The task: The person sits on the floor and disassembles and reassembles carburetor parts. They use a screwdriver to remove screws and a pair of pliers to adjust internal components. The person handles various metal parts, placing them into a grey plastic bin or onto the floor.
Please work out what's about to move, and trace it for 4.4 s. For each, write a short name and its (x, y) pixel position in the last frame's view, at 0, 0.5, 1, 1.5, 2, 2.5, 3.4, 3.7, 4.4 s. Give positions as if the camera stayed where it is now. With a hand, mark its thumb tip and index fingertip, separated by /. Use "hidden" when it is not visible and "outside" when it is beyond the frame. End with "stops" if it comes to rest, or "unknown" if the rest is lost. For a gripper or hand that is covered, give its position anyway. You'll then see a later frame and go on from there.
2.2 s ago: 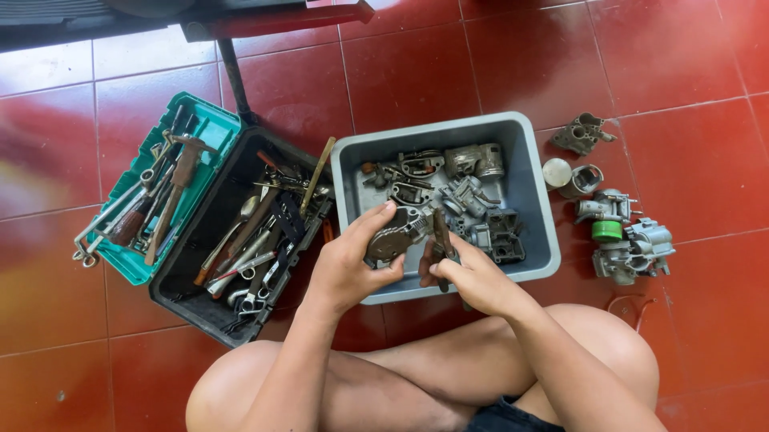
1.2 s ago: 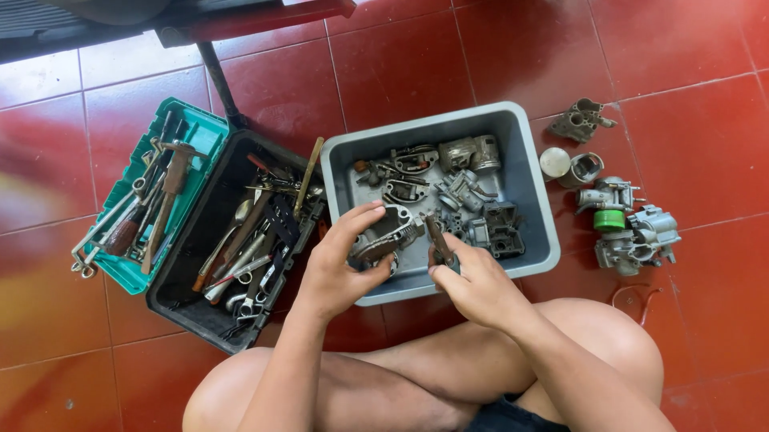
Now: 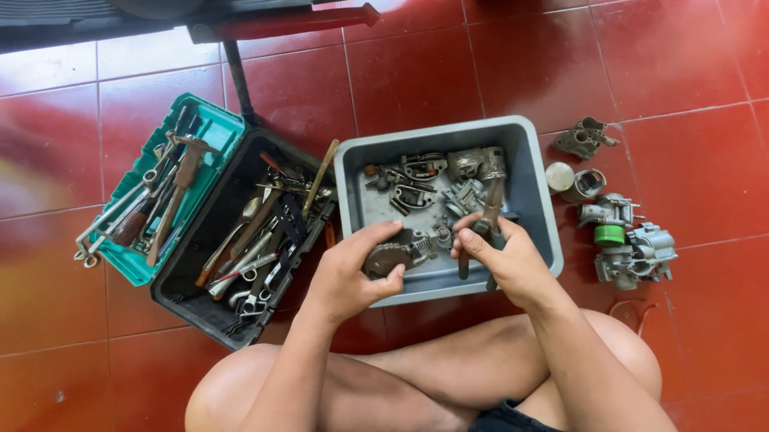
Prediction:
rusty pliers: (487, 224) (474, 233) (473, 230) (467, 229) (465, 230) (466, 228) (457, 234) (455, 235) (450, 227)
left hand: (409, 269)/(401, 224) (406, 273)/(405, 231) (402, 271)/(402, 229) (404, 271)/(406, 231) (392, 265)/(400, 232) (392, 264)/(400, 237) (390, 266)/(400, 242) (384, 261)/(397, 242) (383, 254)/(395, 237)
right hand: (465, 230)/(457, 232) (445, 249)/(445, 243) (451, 242)/(448, 240) (451, 235)/(447, 246) (449, 231)/(445, 247) (446, 236)/(444, 242) (444, 234)/(445, 260) (445, 243)/(445, 262) (436, 235)/(439, 256)

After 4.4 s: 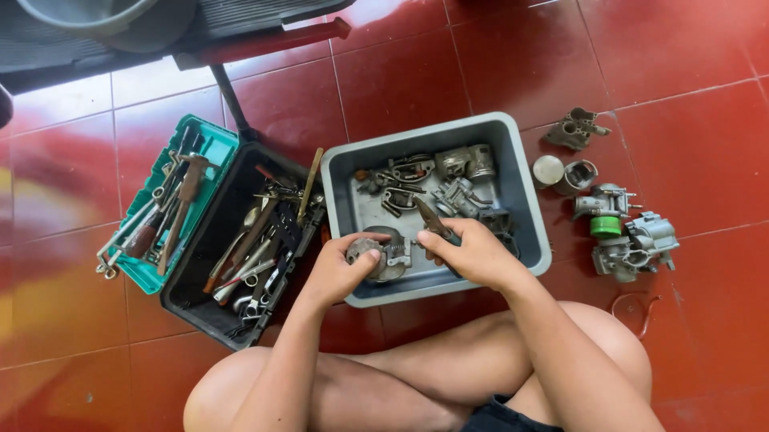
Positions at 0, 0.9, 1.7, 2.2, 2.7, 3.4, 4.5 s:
metal carburetor body with round cap: (379, 257) (383, 242) (392, 255) (393, 261) (387, 263) (377, 255) (384, 251)
rusty pliers: (437, 227) (462, 219) (469, 236) (469, 227) (470, 226) (448, 231) (451, 229)
left hand: (374, 256)/(387, 239) (391, 257)/(372, 209) (386, 263)/(356, 197) (404, 279)/(374, 217) (394, 272)/(364, 205) (368, 245)/(352, 198) (375, 237)/(380, 204)
right hand: (423, 235)/(428, 255) (437, 233)/(435, 221) (434, 247)/(437, 236) (448, 237)/(445, 234) (437, 248)/(447, 234) (425, 242)/(429, 241) (434, 245)/(444, 243)

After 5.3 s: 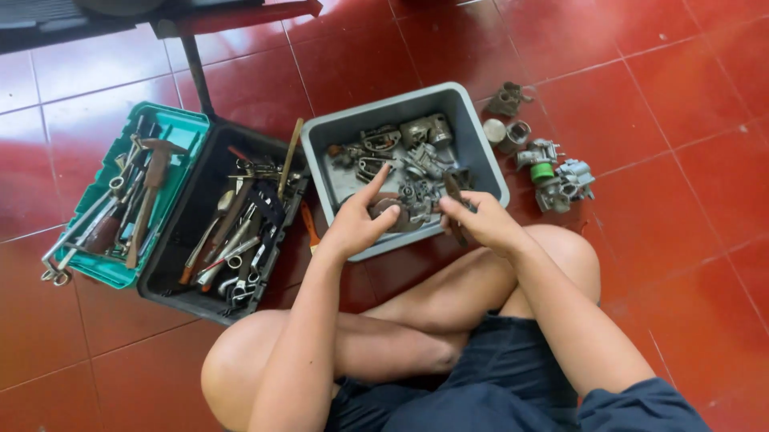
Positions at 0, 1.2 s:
metal carburetor body with round cap: (396, 212) (423, 214)
rusty pliers: (457, 203) (475, 199)
left hand: (398, 213)/(390, 165) (439, 230)/(434, 196)
right hand: (441, 201)/(444, 220) (458, 201)/(456, 215)

